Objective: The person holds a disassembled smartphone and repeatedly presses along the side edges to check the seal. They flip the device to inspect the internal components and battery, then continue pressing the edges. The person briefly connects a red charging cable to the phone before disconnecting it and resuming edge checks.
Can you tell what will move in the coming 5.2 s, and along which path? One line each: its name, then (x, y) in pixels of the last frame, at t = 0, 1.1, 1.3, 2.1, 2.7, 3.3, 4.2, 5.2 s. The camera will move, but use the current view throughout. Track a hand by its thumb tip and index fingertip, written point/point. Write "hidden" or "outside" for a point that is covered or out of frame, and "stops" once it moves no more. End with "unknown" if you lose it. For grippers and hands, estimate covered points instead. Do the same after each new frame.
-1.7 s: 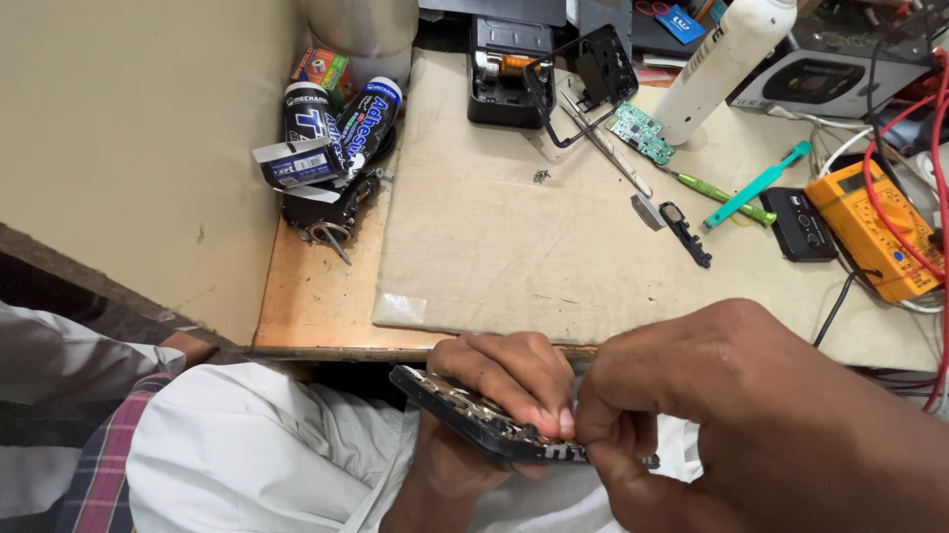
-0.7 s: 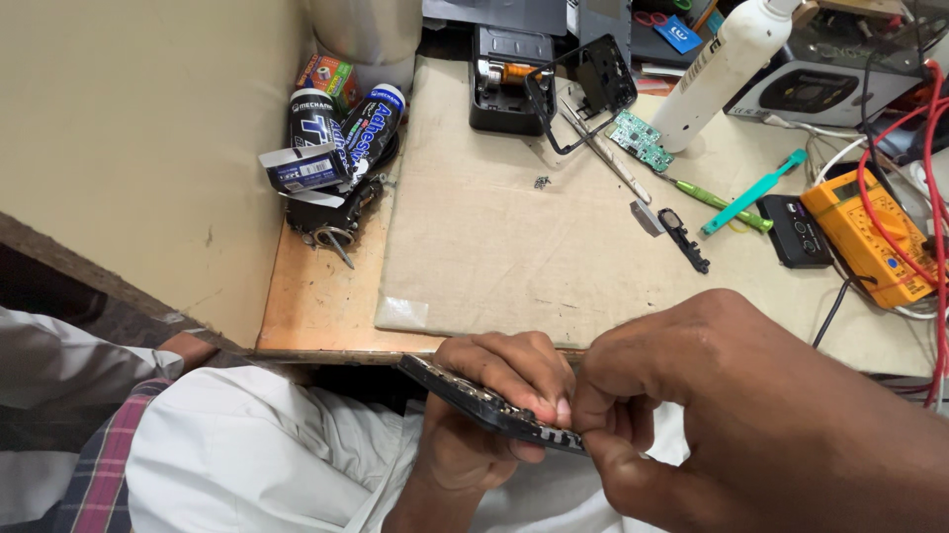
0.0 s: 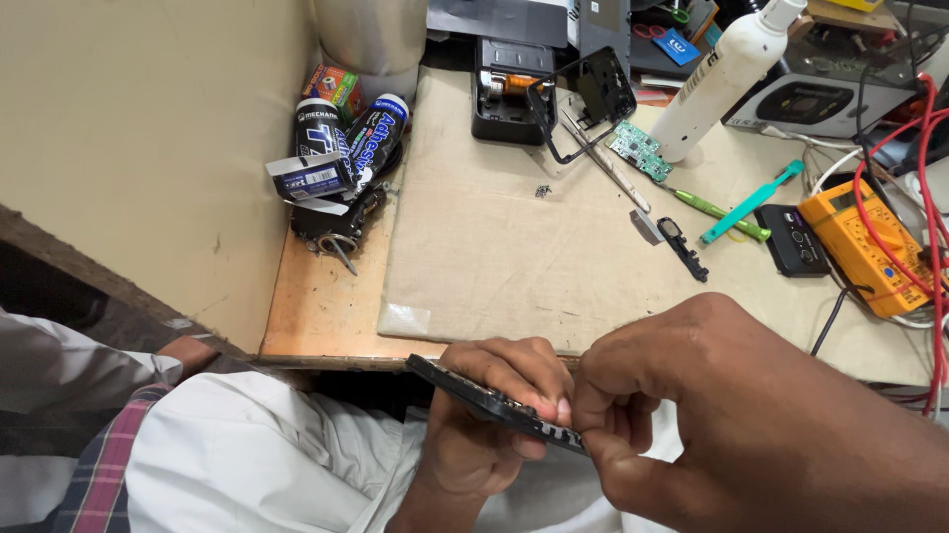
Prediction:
disassembled black smartphone: (507, 412) (506, 403) (507, 402) (507, 395) (506, 394) (507, 393) (507, 391) (514, 378)
left hand: (536, 458)/(537, 409) (535, 446)/(533, 405) (533, 444)/(532, 403) (539, 435)/(539, 396) (539, 433)/(537, 394) (539, 435)/(537, 393) (536, 433)/(531, 392) (545, 422)/(542, 383)
right hand: (613, 463)/(629, 455) (606, 459)/(627, 455) (608, 457)/(629, 453) (609, 448)/(632, 449) (609, 446)/(629, 447) (607, 444)/(628, 449) (605, 444)/(618, 449) (616, 436)/(622, 429)

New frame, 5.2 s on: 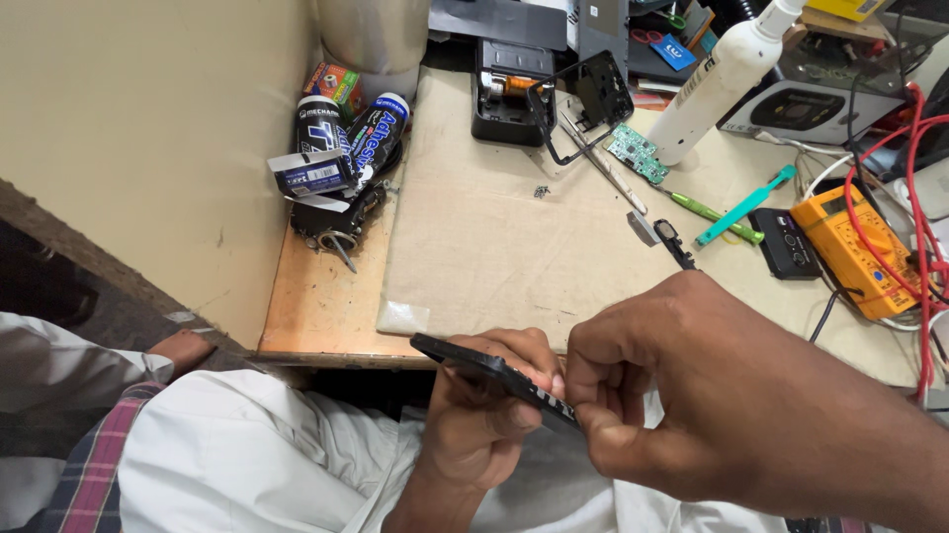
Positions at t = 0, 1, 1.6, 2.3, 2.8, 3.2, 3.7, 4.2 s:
disassembled black smartphone: (507, 378) (566, 183) (580, 208) stops
left hand: (537, 421)/(535, 383) (596, 201)/(598, 175) (612, 202)/(610, 178) (619, 195)/(619, 170) stops
right hand: (607, 436)/(614, 428) (613, 215)/(622, 214) (631, 220)/(637, 216) (636, 217)/(643, 217) stops

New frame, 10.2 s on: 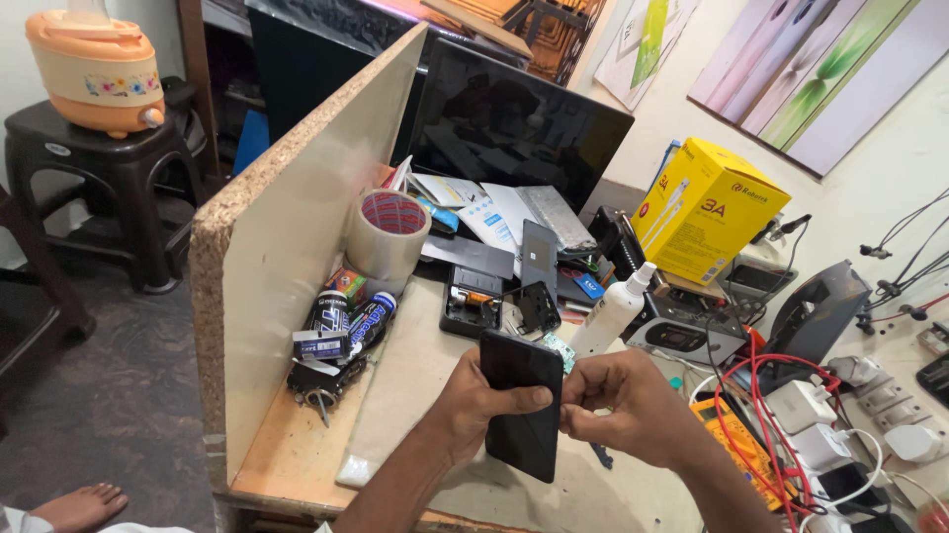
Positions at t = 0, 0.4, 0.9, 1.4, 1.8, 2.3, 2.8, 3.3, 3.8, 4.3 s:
disassembled black smartphone: (520, 406) (512, 389) (482, 428) outside outside (509, 523) outside outside outside outside
left hand: (545, 399)/(545, 375) (527, 370)/(524, 334) (445, 378)/(510, 374) (442, 452)/(497, 433) (436, 468)/(485, 452) (476, 469)/(525, 461) (469, 503)/(496, 494) (477, 513)/(499, 505) (472, 514)/(480, 508) (477, 520)/(499, 514)
right hand: (562, 416)/(561, 415) (526, 441)/(532, 417) (462, 504)/(499, 455) (471, 391)/(509, 309) (450, 391)/(482, 318) (560, 448)/(546, 402) outside/(578, 529) outside (549, 382)/(583, 334) (536, 374)/(550, 336)

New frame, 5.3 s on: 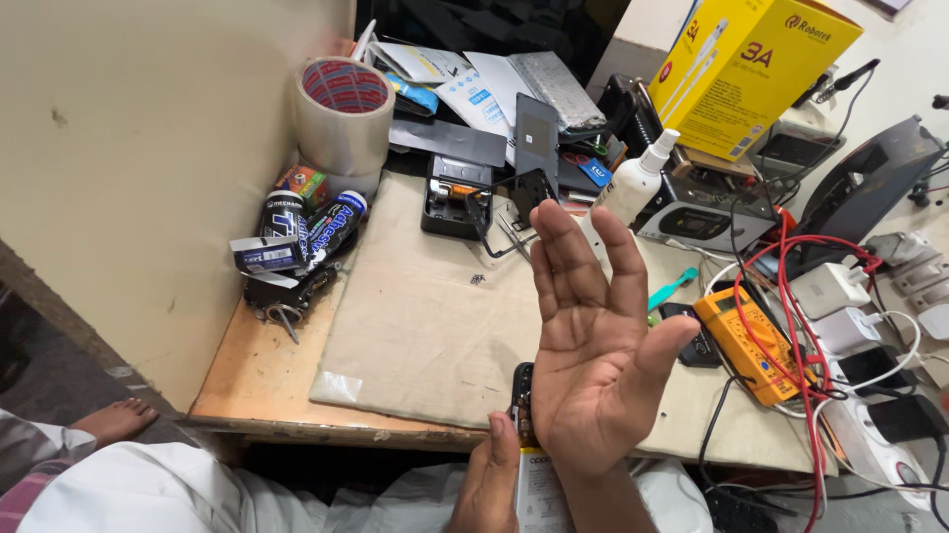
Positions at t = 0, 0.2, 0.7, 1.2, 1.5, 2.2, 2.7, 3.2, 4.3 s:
disassembled black smartphone: (534, 466) (534, 463) (480, 373) (447, 371) (451, 372) (458, 376) stops
left hand: (494, 420)/(520, 427) (503, 425)/(509, 397) (399, 324)/(483, 288) (372, 328)/(452, 284) (376, 327)/(463, 287) (380, 331)/(461, 300) (384, 333)/(457, 299) (383, 331)/(459, 303) (381, 326)/(490, 297)
right hand: (702, 332)/(603, 219) (696, 310)/(586, 211) (519, 506)/(549, 407) (498, 480)/(510, 431) (523, 471)/(525, 439) (516, 481)/(520, 436) (515, 472)/(517, 434) (509, 478)/(514, 434) (518, 447)/(484, 453)

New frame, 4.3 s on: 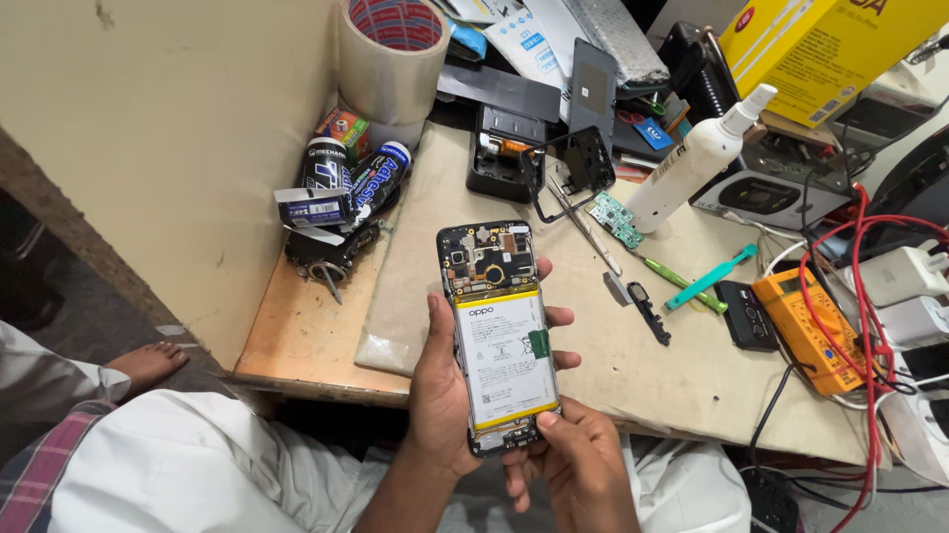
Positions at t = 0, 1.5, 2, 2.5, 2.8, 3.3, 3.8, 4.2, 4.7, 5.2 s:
disassembled black smartphone: (500, 339) (518, 361) (512, 386) (514, 389) (483, 390) (454, 428) (476, 321) (506, 298) stops
left hand: (421, 286)/(537, 262) (505, 314)/(516, 302) (476, 300)/(555, 260) (472, 328)/(503, 289) (437, 341)/(475, 295) (422, 388)/(444, 372) (452, 328)/(455, 287) (518, 332)/(525, 285) (508, 330)/(512, 281) (509, 323)/(510, 274)
right hand: (551, 416)/(514, 420) (560, 440)/(536, 412) (554, 440)/(518, 420) (560, 437)/(517, 440) (540, 460)/(529, 392) (544, 446)/(538, 399) (576, 393)/(526, 330) (594, 324)/(578, 307) (569, 332)/(567, 325) (568, 330)/(567, 321)

